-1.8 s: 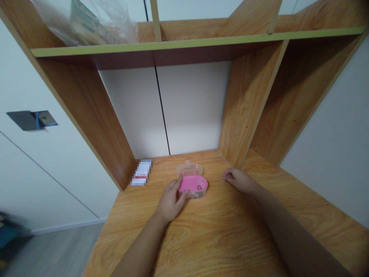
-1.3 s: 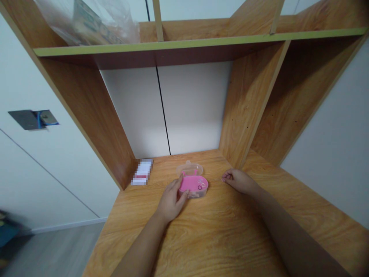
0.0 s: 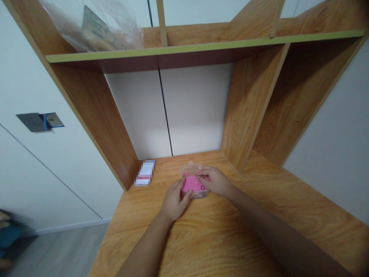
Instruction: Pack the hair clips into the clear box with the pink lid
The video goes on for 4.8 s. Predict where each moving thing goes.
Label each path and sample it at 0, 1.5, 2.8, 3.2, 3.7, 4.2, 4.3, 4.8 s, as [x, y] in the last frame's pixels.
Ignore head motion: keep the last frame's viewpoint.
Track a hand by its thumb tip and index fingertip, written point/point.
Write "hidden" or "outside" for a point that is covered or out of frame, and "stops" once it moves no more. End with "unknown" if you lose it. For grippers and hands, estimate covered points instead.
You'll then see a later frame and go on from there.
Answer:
left hand: [191, 191]/[187, 174] [193, 195]/[176, 171] [190, 192]/[189, 179] [191, 191]/[190, 180] [193, 192]/[191, 183] [197, 197]/[191, 182] stops
right hand: [199, 177]/[195, 177] [204, 195]/[209, 164] [205, 197]/[204, 184] [205, 185]/[205, 186] [202, 193]/[205, 186] [201, 197]/[202, 181] [201, 197]/[200, 177] [200, 198]/[197, 176]

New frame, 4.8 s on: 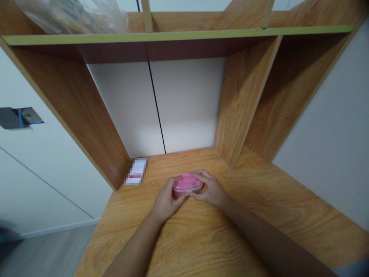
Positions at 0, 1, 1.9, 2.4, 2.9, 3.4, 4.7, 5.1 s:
clear plastic box with hinged lid: [188, 185] [188, 185] [188, 184] [189, 184] [207, 165] [224, 160] [225, 164] [225, 164]
pink oval inner lid: [188, 182] [188, 183] [188, 182] [189, 181] [208, 161] [224, 156] [225, 160] [225, 160]
left hand: [186, 194]/[182, 178] [186, 194]/[182, 179] [185, 195]/[173, 171] [185, 198]/[178, 181] stops
right hand: [192, 195]/[189, 173] [192, 194]/[188, 174] [194, 194]/[192, 170] [195, 192]/[192, 172] [207, 170]/[213, 158] [219, 162]/[230, 159] [196, 197]/[190, 176] [194, 207]/[187, 185]

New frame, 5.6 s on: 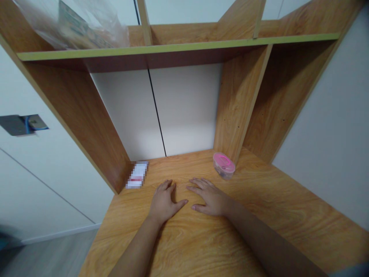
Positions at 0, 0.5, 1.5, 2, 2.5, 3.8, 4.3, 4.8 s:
clear plastic box with hinged lid: [224, 166] [224, 166] [224, 166] [222, 164] [214, 163] [184, 192] stops
pink oval inner lid: [224, 162] [224, 162] [224, 162] [222, 161] [214, 159] [184, 185] stops
right hand: [194, 210]/[187, 188] [195, 210]/[187, 188] [207, 178]/[200, 169] [221, 166]/[223, 158] [218, 168]/[215, 160] [193, 200]/[189, 194] [194, 200]/[189, 195] [196, 199]/[189, 193]

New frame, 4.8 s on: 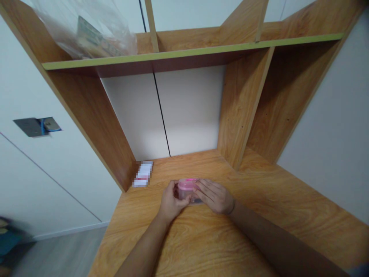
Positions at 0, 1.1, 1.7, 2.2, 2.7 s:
left hand: [189, 196]/[183, 185] [191, 201]/[179, 173] [188, 200]/[185, 180] stops
right hand: [201, 197]/[194, 192] [208, 181]/[202, 173] [204, 182]/[200, 178] [205, 185]/[199, 178] [203, 193]/[202, 176]

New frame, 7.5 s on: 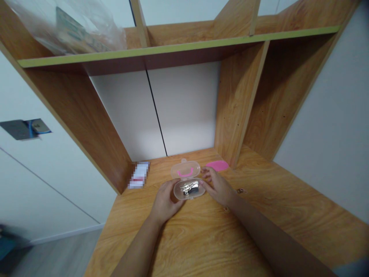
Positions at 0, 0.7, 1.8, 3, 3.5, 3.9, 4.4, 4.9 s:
clear plastic box with hinged lid: [189, 189] [196, 187] [198, 186] [197, 184] [189, 184] [183, 183] stops
bunch of silver and black hair clips: [190, 189] [196, 187] [197, 199] [198, 203] stops
left hand: [184, 197]/[181, 181] [185, 197]/[185, 183] [190, 202]/[189, 185] [187, 198]/[188, 182] [184, 194]/[180, 179] [177, 186]/[175, 180] stops
right hand: [202, 181]/[201, 169] [206, 175]/[202, 174] [210, 176]/[201, 176] [212, 175]/[203, 171] [207, 173]/[205, 165] [203, 190]/[202, 189] [209, 199]/[205, 194] [207, 193]/[204, 191]

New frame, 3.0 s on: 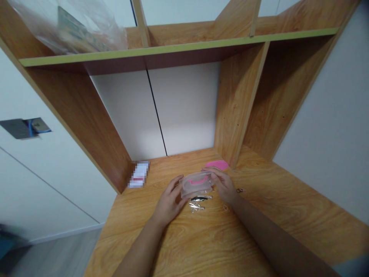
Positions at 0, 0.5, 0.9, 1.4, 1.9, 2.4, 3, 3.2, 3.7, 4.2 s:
clear plastic box with hinged lid: [197, 184] [189, 184] [183, 182] [183, 182] [183, 182] [183, 182] [183, 183] [183, 182] [189, 184] [190, 185]
long silver hair clip: hidden hidden [196, 193] [197, 193] [201, 190] [197, 192] [197, 190] [197, 191] [196, 178] [195, 183]
left hand: [187, 198]/[188, 182] [184, 193]/[180, 178] [177, 186]/[175, 179] [177, 186]/[175, 179] [177, 186]/[175, 179] [177, 186]/[175, 179] [177, 186]/[175, 179] [177, 186]/[175, 179] [183, 191]/[180, 179] [185, 194]/[181, 180]
right hand: [212, 174]/[203, 171] [207, 173]/[205, 164] [203, 189]/[202, 188] [209, 198]/[205, 193] [207, 193]/[204, 191] [200, 193]/[197, 191] [200, 192]/[197, 190] [200, 192]/[197, 190] [201, 181]/[200, 179] [200, 186]/[198, 184]

